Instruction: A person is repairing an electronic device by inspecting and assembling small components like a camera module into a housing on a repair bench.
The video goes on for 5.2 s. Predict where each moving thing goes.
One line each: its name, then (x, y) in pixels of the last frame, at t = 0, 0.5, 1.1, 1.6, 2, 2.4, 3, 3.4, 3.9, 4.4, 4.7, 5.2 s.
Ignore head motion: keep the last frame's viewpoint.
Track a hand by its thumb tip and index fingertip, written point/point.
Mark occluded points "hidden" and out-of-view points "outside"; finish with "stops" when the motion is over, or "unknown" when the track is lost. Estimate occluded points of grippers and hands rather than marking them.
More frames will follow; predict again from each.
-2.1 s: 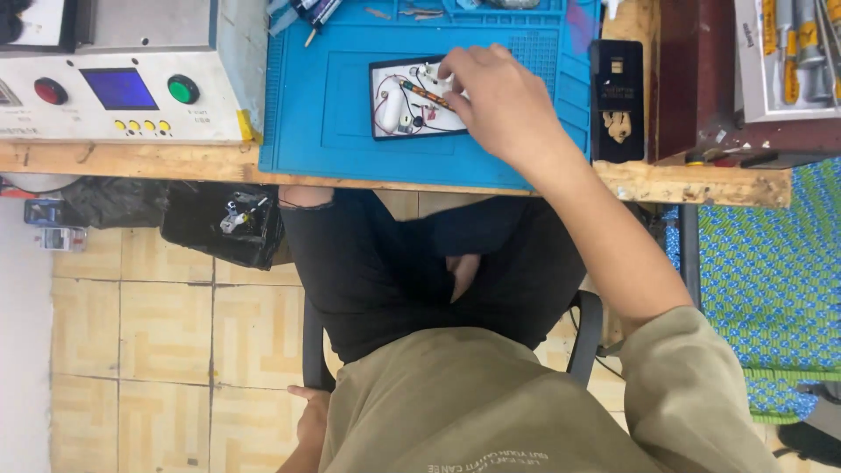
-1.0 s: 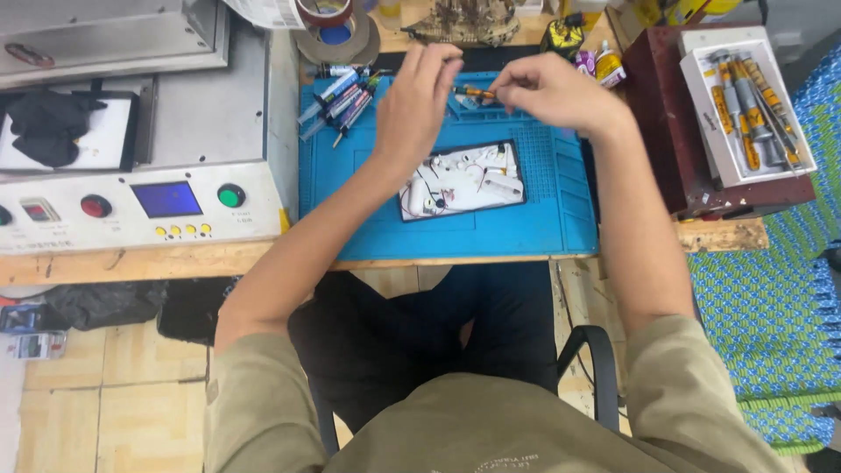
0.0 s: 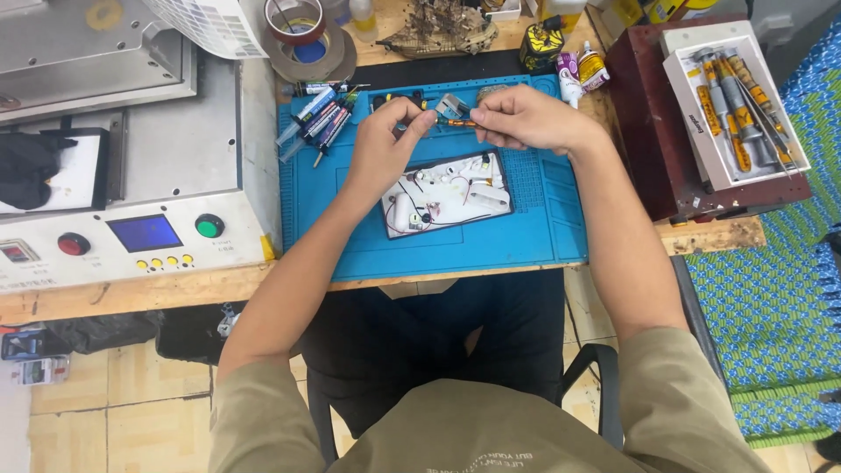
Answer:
orange precision screwdriver: (463, 122) (455, 122) (469, 129) (502, 83) (513, 66) (466, 96) (478, 97) (474, 119) (472, 108) (476, 111) (489, 125) (498, 187)
white plastic charging case insert: hidden hidden (424, 165) (433, 123) (421, 114) (413, 109) (402, 102) (425, 117) (425, 178) stops
left hand: (432, 114)/(427, 133) (429, 128)/(419, 140) (432, 175)/(430, 166) (432, 130)/(427, 128) (417, 114)/(405, 94) (410, 103)/(408, 90) (397, 103)/(390, 76) (409, 116)/(408, 97) (428, 158)/(424, 143) (440, 145)/(433, 132) (429, 134)/(425, 130) (419, 126)/(423, 118)
right hand: (470, 115)/(483, 141) (467, 126)/(469, 142) (470, 146)/(481, 144) (491, 89)/(482, 73) (492, 58)/(484, 68) (434, 125)/(451, 109) (447, 114)/(448, 93) (442, 115)/(438, 111) (445, 107)/(439, 93) (436, 136)/(439, 121) (476, 134)/(458, 132) (523, 159)/(510, 172)

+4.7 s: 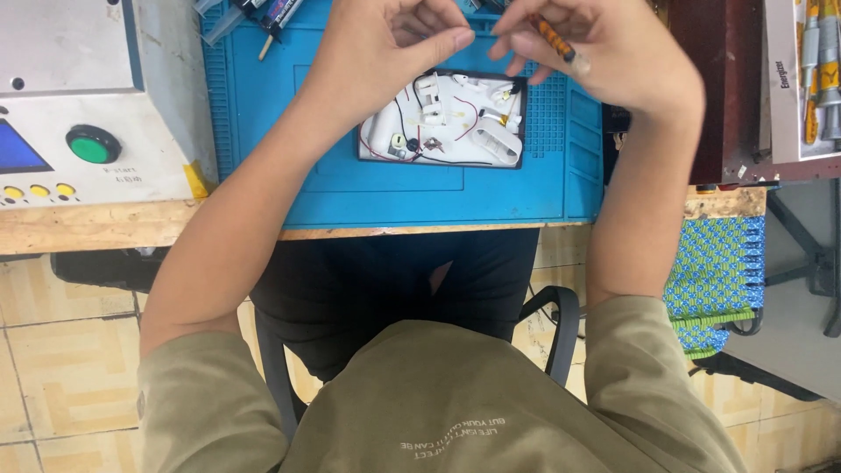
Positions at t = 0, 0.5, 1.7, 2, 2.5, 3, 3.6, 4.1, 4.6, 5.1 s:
orange precision screwdriver: (552, 37) (534, 133) stops
white earbud shell cap: hidden hidden (484, 42) (487, 19) (482, 20) (477, 21) (479, 17) (476, 14) stops
left hand: (467, 38)/(463, 31) (450, 22)/(457, 8) (475, 22)/(477, 14) (475, 19)/outside (480, 29)/(471, 20) (478, 35)/(461, 18) (479, 28)/(469, 7) (475, 23)/outside (474, 17)/outside (471, 14)/outside
right hand: (526, 48)/(501, 40) (570, 91)/(545, 106) (483, 51)/(477, 33) (484, 33)/(481, 8) (477, 41)/(481, 13) (470, 43)/(477, 14) (468, 33)/(480, 11) (470, 34)/(480, 10) (474, 27)/(480, 5) (473, 27)/(480, 8)

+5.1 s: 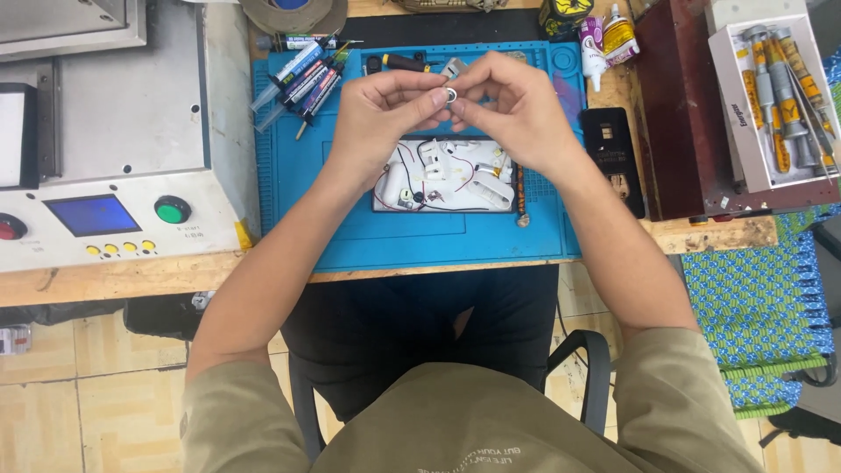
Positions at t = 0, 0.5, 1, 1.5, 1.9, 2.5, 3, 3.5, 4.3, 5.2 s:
tiny metallic component: (449, 96) (448, 91) (447, 93) (447, 93) (448, 95) hidden hidden hidden (434, 79) (457, 82)
white earbud shell cap: (451, 95) (449, 90) (447, 93) (448, 92) (448, 95) (457, 92) (462, 90) (465, 95) (467, 144) hidden
left hand: (444, 98)/(447, 81) (446, 96)/(450, 71) (447, 99)/(447, 76) (446, 99)/(449, 78) (451, 101)/(451, 76) (450, 106)/(453, 86) (449, 104)/(459, 84) (449, 105)/(463, 91) (424, 84)/(435, 76) (435, 93)/(452, 83)
right hand: (448, 107)/(451, 93) (450, 100)/(455, 89) (448, 104)/(450, 91) (449, 104)/(453, 92) (449, 107)/(453, 92) (452, 104)/(463, 90) (456, 105)/(474, 88) (459, 110)/(476, 90) (473, 147)/(462, 136) (463, 85)/(466, 85)

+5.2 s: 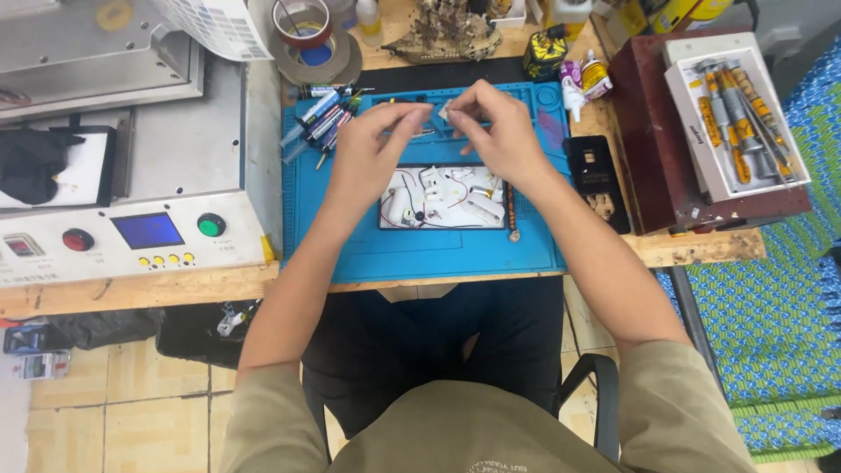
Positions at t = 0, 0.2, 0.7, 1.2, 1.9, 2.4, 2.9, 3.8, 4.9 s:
white earbud body: (409, 214) (409, 214) (409, 214) (409, 214) (409, 214) (418, 165) (428, 109) (434, 125) (438, 126)
left hand: (419, 119)/(435, 113) (456, 223)/(512, 203) (632, 375)/(679, 392) (671, 379)/(681, 389) (395, 216)/(400, 206) (412, 216)/(408, 211) (429, 119)/(426, 109) (439, 134)/(441, 111) (442, 136)/(449, 115)
right hand: (449, 116)/(452, 117) (453, 117)/(453, 115) (445, 118)/(447, 114) (445, 121)/(447, 116) (450, 127)/(448, 118) (446, 128)/(447, 126) (459, 105)/(454, 100) (443, 125)/(442, 117) (441, 124)/(435, 105)

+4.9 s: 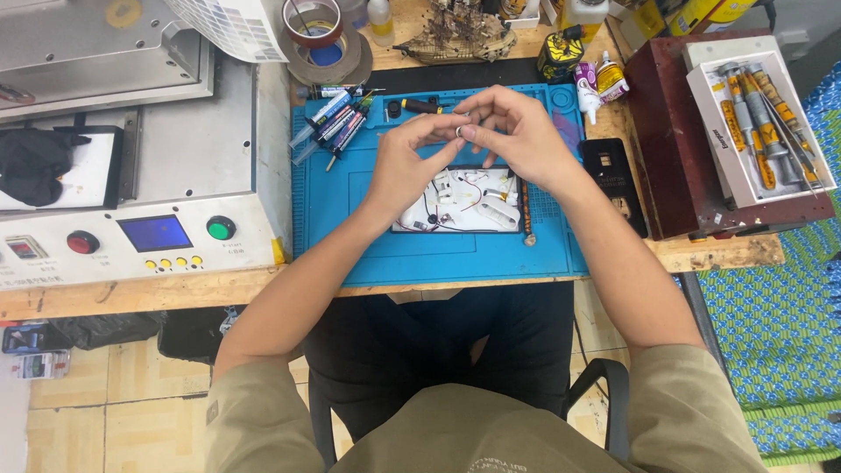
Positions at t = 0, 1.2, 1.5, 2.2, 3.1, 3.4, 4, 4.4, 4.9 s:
white earbud shell cap: hidden hidden (471, 178) (465, 177) (471, 128) (471, 119) (481, 100) (480, 101) (466, 123)
white earbud body: (459, 131) (442, 121) (451, 122) (448, 122) (448, 125) stops
left hand: (463, 141)/(470, 120) (445, 124)/(452, 114) (453, 127)/(460, 109) (450, 125)/(457, 111) (451, 127)/(458, 118) stops
right hand: (462, 130)/(456, 110) (479, 172)/(476, 165) (473, 189)/(471, 182) (466, 181)/(464, 174) (475, 120)/(467, 124) (472, 125)/(466, 117) (484, 101)/(472, 92) (483, 101)/(469, 97) (469, 123)/(463, 114)

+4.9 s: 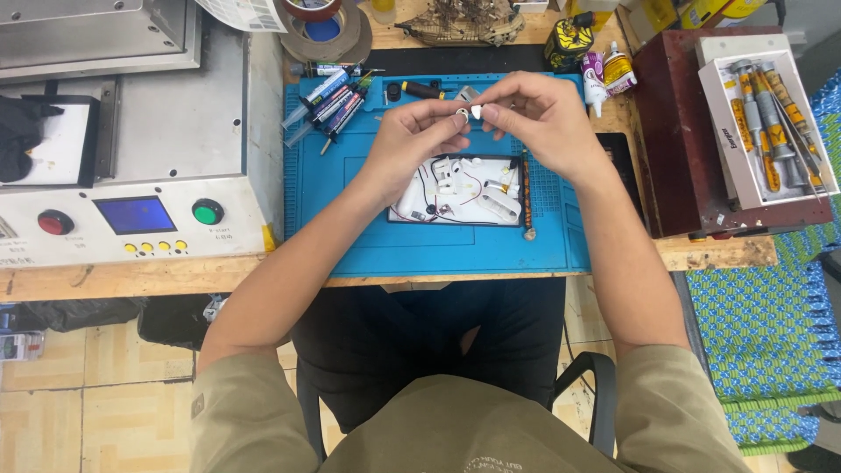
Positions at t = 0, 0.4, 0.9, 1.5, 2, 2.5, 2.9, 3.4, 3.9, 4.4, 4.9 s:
white earbud shell cap: (477, 112) (477, 111) (479, 108) (485, 103) (474, 115) (472, 117) (475, 114) (472, 113) (475, 108) (474, 168) hidden
white earbud body: (463, 114) (462, 111) (464, 114) (466, 116) (466, 116) (467, 118) (468, 115) (466, 115) (468, 110) (444, 166) (439, 124)
left hand: (463, 120)/(469, 107) (461, 118)/(469, 101) (468, 125)/(475, 104) (471, 130)/(476, 102) (478, 134)/(472, 102) (475, 134)/(469, 103) (471, 131)/(468, 99) (471, 130)/(468, 100) (473, 128)/(472, 97) (444, 175)/(444, 159) (435, 135)/(432, 125)
right hand: (481, 112)/(474, 102) (480, 112)/(475, 103) (483, 110)/(476, 102) (492, 99)/(483, 92) (481, 112)/(477, 105) (481, 111)/(477, 107) (483, 112)/(484, 103) (480, 114)/(480, 105) (483, 110)/(483, 104) (482, 166)/(480, 161) (455, 182)/(456, 178)

